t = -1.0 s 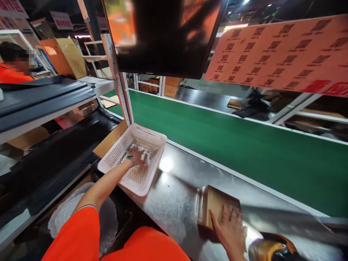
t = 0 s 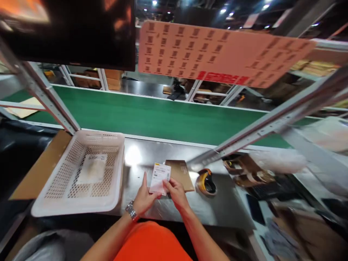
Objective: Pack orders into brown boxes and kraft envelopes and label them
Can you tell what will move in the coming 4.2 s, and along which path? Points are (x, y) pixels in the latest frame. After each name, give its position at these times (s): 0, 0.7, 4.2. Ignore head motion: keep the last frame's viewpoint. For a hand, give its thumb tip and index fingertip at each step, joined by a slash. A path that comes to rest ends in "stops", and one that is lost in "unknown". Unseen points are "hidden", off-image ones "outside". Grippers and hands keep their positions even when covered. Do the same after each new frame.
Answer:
white shipping label: (160, 178) (196, 200) (181, 175)
left hand: (162, 194)/(158, 179) (196, 208)/(192, 206) (166, 194)/(165, 197)
right hand: (162, 180)/(160, 181) (206, 218)/(195, 214) (181, 178)/(186, 183)

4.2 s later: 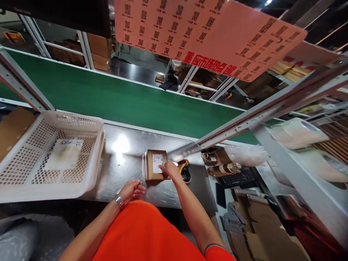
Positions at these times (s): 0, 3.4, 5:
small sealed brown box: (156, 166) (162, 118) (162, 118)
white shipping label: (158, 163) (163, 115) (163, 115)
white perforated plastic basket: (53, 156) (193, 195) hidden
left hand: (141, 180)/(141, 184) (161, 211)/(163, 182) (82, 210)/(77, 197)
right hand: (160, 166)/(164, 171) (176, 208)/(172, 199) unknown

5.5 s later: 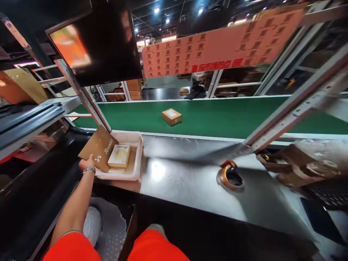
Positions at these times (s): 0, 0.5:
folding brown cardboard box: (99, 149) (154, 144)
left hand: (92, 155)/(89, 157) (131, 144)/(131, 147)

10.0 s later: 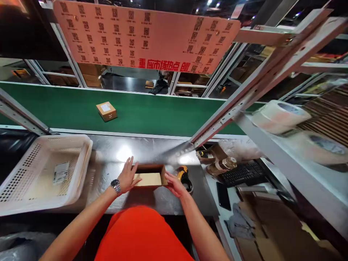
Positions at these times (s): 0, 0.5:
left hand: (140, 178)/(138, 165) (145, 191)/(141, 179)

